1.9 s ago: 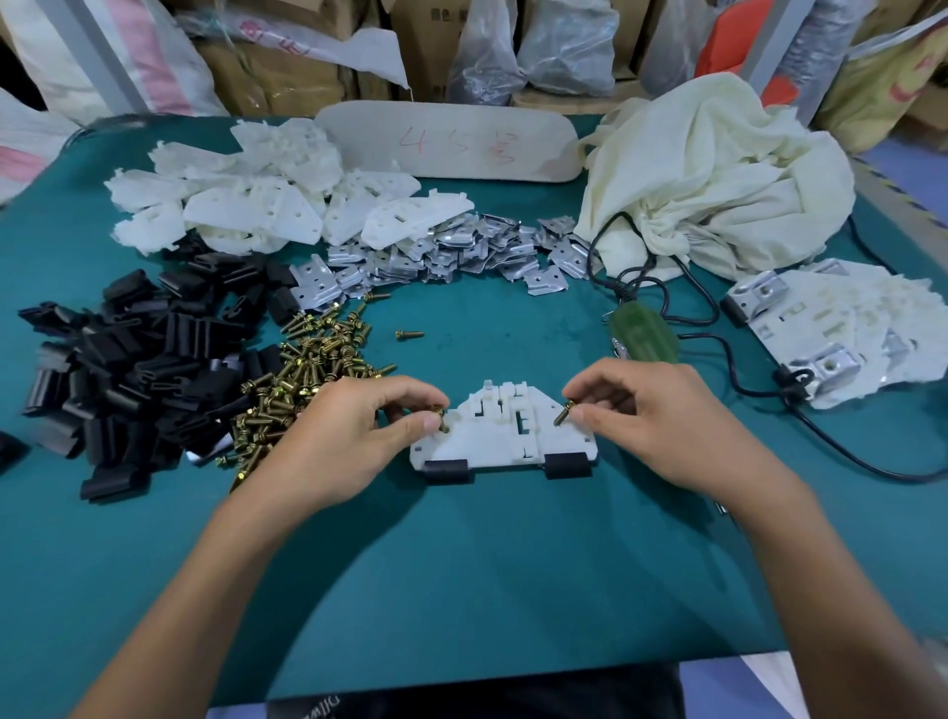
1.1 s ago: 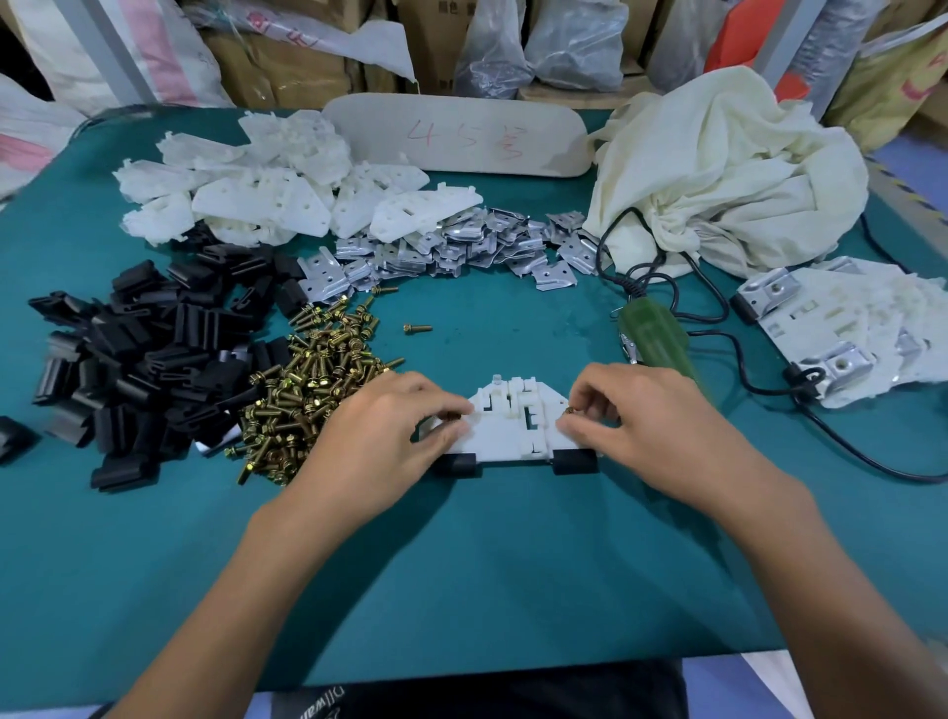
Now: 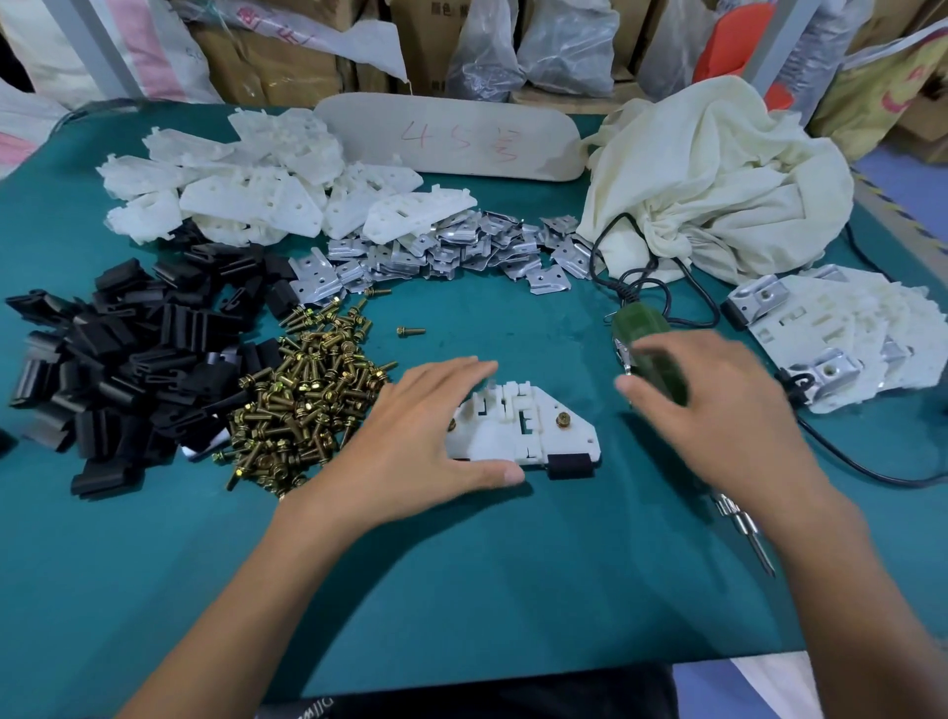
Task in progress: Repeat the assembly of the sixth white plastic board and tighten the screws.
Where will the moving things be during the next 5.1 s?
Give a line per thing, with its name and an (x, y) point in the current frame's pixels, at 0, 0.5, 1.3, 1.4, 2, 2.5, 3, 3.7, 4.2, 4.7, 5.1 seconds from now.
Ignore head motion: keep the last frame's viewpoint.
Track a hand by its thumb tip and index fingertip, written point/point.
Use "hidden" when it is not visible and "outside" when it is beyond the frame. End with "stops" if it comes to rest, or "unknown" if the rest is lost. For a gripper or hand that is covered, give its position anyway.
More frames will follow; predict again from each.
white plastic board with black clips: (510, 431) (510, 432) (510, 432) (511, 433) (510, 433) (510, 433) (509, 433) (510, 432) (509, 434) (511, 434) (475, 413)
green electric screwdriver: (674, 393) (722, 366) (701, 214) (694, 224) (655, 208) (693, 253) (671, 215) (667, 227) (680, 221) (688, 224) (743, 231)
brass screw: (563, 420) (563, 420) (563, 420) (563, 420) (563, 420) (563, 420) (563, 420) (563, 420) (563, 420) (563, 420) (509, 385)
left hand: (523, 470)/(499, 357) (536, 471)/(497, 363) (532, 470)/(495, 361) (532, 470)/(495, 362) (534, 469)/(496, 364) (532, 470)/(496, 365) (534, 468)/(499, 366) (534, 469)/(497, 365) (540, 468)/(503, 371) (541, 470)/(505, 373) (521, 431)/(438, 393)
right hand: (622, 378)/(636, 347) (741, 324)/(691, 345) (657, 212)/(654, 223) (638, 215)/(642, 227) (588, 228)/(604, 231) (629, 250)/(598, 266) (571, 228)/(590, 248) (566, 240)/(588, 277) (598, 252)/(611, 270) (605, 256)/(621, 273) (667, 191)/(672, 226)

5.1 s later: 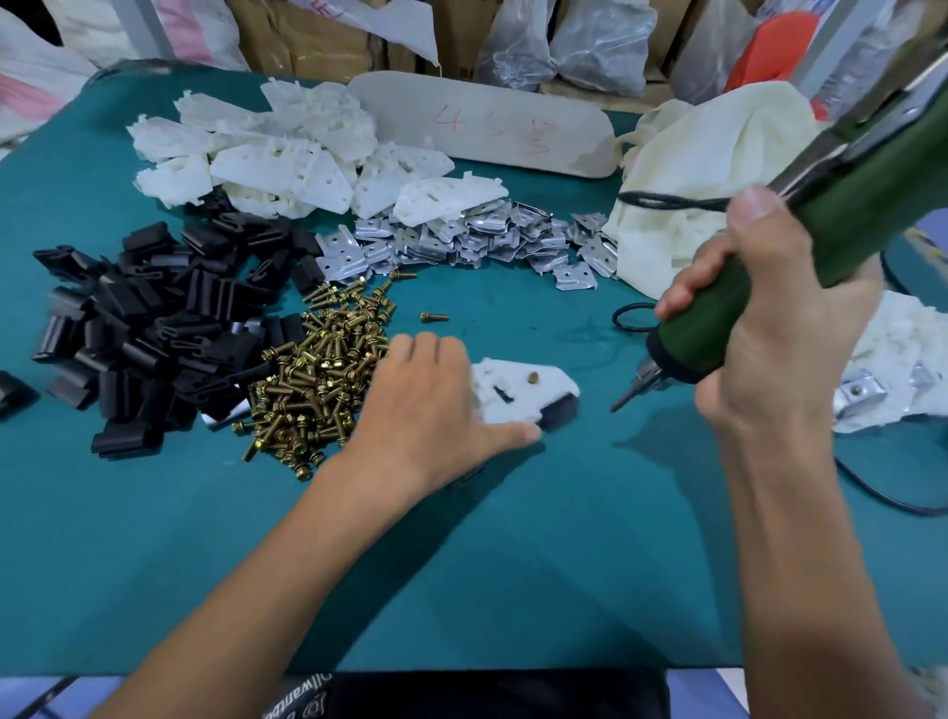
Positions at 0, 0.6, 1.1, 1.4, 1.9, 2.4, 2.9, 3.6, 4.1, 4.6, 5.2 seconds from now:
white plastic board with black clips: (496, 403) (543, 446) (541, 424) (539, 423) (539, 423) (539, 422) (537, 421) (541, 417) (533, 390) (554, 386) (857, 345)
green electric screwdriver: (807, 237) (875, 232) (865, 211) (814, 213) (797, 211) (772, 230) (734, 217) (706, 373) (668, 435) stops
brass screw: hidden (564, 494) (599, 415) (599, 415) (599, 415) (599, 415) (599, 415) (599, 415) (587, 374) hidden hidden
brass screw: (532, 378) (514, 387) hidden hidden hidden hidden hidden hidden hidden hidden hidden
left hand: (544, 425)/(460, 380) (465, 434)/(580, 388) (586, 479)/(535, 376) (585, 474)/(535, 379) (581, 472)/(535, 380) (582, 467)/(533, 381) (579, 465)/(530, 379) (587, 462)/(534, 380) (568, 423)/(523, 349) (527, 383)/(529, 345) (515, 371)/(523, 355)
right hand: (729, 191)/(728, 227) (745, 213)/(749, 251) (722, 214)/(724, 251) (676, 222)/(689, 258) (669, 236)/(683, 263) (662, 255)/(673, 272) (721, 196)/(660, 233) (648, 333)/(672, 353) (650, 385)/(675, 337) (587, 397)/(567, 375) (823, 339)/(865, 300)

